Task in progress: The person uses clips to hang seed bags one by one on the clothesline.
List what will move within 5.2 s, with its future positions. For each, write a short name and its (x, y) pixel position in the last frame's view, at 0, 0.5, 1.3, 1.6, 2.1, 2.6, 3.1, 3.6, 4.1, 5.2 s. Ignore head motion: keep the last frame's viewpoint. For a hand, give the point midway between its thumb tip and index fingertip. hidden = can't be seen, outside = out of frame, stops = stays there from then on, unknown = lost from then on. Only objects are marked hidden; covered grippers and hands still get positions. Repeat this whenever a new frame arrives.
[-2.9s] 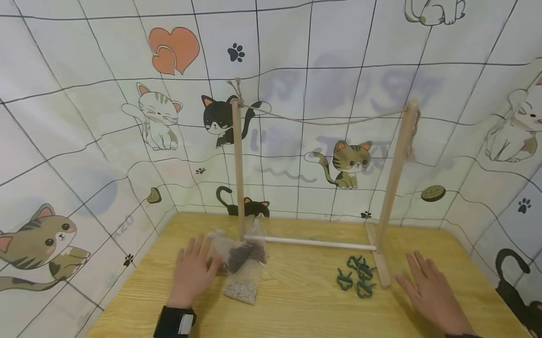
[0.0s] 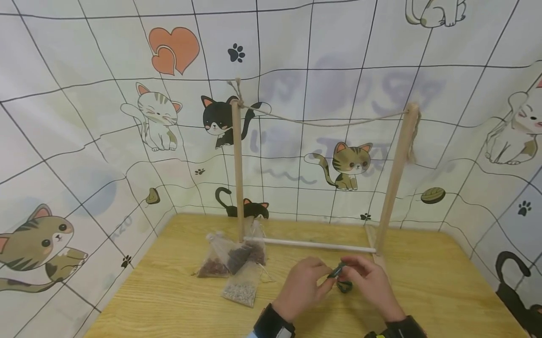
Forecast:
mesh bag of pale seeds: (242, 286) (242, 286) hidden hidden hidden (260, 285) (290, 268) (329, 223) (359, 177) (371, 158)
green plastic clip: (336, 271) (337, 268) (345, 264) (348, 264) (350, 263) (353, 262) (359, 250) (381, 186) (398, 124) (391, 121)
left hand: (339, 279) (339, 277) (258, 261) (254, 267) (254, 269) (262, 274) (295, 259) (333, 209) (365, 161) (385, 131)
right hand: (346, 263) (345, 260) (353, 261) (356, 259) (358, 259) (360, 259) (369, 247) (395, 186) (413, 117) (401, 108)

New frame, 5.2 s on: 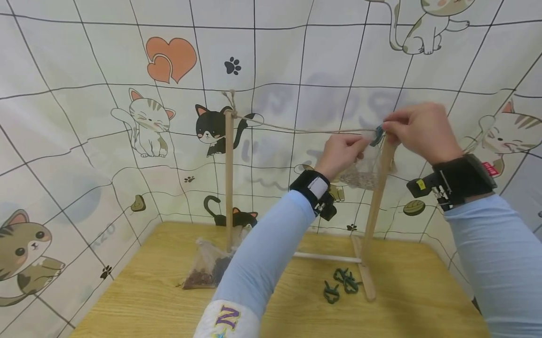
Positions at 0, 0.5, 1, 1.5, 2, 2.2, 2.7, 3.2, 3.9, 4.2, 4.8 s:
green plastic clip: (378, 135) (379, 134) (368, 141) stops
green plastic clip: (350, 284) (350, 284) (350, 284) (350, 284) (350, 284) (350, 284) (350, 284) (350, 284) (348, 286) (349, 288) (324, 267)
left hand: (372, 144) (373, 144) (350, 157) (317, 180) (289, 218) (280, 232) (286, 253) (320, 275) (328, 285) (325, 283) (327, 275)
right hand: (387, 124) (381, 126) (380, 133) (388, 167) (379, 219) (374, 233) (361, 256) (360, 275) (356, 287) (355, 282) (330, 264)

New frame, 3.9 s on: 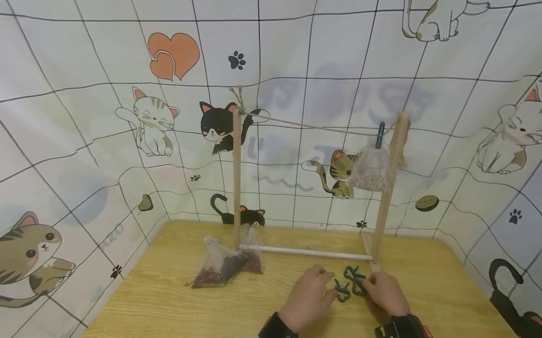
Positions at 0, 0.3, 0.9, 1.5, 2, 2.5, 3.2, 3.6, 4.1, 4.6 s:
mesh bag of black seeds: (229, 262) (229, 262) (229, 262) (229, 262) (229, 262) (229, 262) (229, 262) (232, 262) (235, 263) (253, 261)
green plastic clip: (359, 286) (361, 288) (335, 267) (336, 268) (339, 270) (340, 271) (338, 270) (339, 270) (339, 270) (343, 264)
left hand: (338, 285) (336, 282) (338, 275) (338, 277) (332, 273) (256, 244) (218, 249) (217, 246) (230, 246) (253, 247)
right hand: (368, 286) (366, 281) (341, 263) (342, 260) (344, 262) (344, 261) (344, 262) (343, 264) (343, 265) (350, 259)

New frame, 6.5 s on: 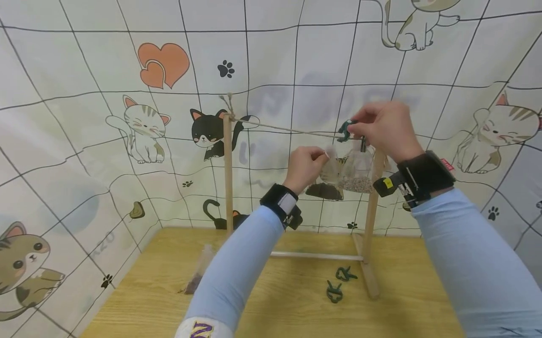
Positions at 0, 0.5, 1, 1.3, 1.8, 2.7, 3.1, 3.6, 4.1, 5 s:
green plastic clip: (345, 131) (337, 140) (335, 144) stops
left hand: (332, 157) (333, 147) (331, 148) (331, 155) (313, 163) (282, 229) (283, 243) (291, 253) (320, 275) (327, 286)
right hand: (354, 126) (344, 129) (338, 134) (339, 128) (373, 141) (367, 232) (362, 249) (358, 256) (346, 273) (342, 292)

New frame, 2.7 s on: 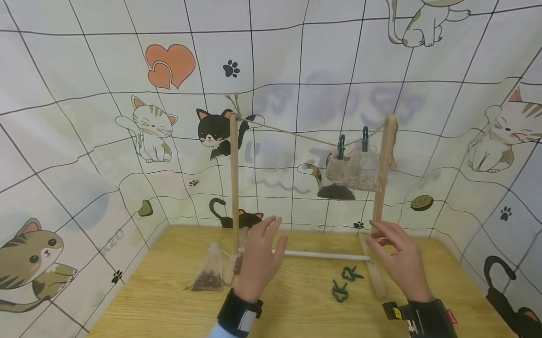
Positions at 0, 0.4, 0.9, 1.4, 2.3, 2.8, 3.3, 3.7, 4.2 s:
green plastic clip: (340, 292) (340, 292) (340, 292) (340, 292) (346, 298) (328, 279) (324, 278) stops
left hand: (287, 228) (288, 241) (296, 251) (325, 274) (332, 285) (325, 281) stops
right hand: (373, 231) (368, 249) (364, 256) (352, 272) (348, 291) (342, 273) (337, 269) (333, 267) (330, 268)

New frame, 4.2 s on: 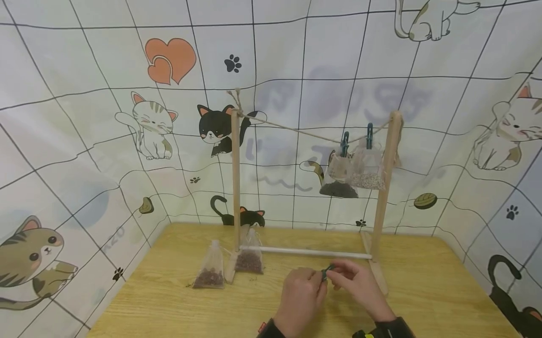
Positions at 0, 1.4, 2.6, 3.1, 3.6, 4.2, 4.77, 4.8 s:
mesh bag of reddish-brown seeds: (250, 254) (256, 254) (272, 266) (282, 237) (295, 191) (303, 171) stops
green plastic clip: (326, 273) (334, 271) (336, 257) (335, 198) (332, 142) (319, 133) (311, 141) (311, 141)
left hand: (327, 282) (260, 254) (275, 255) (288, 222) (299, 171) (305, 147) stops
right hand: (332, 267) (340, 266) (343, 252) (346, 198) (341, 138) (328, 124) (317, 129) (317, 129)

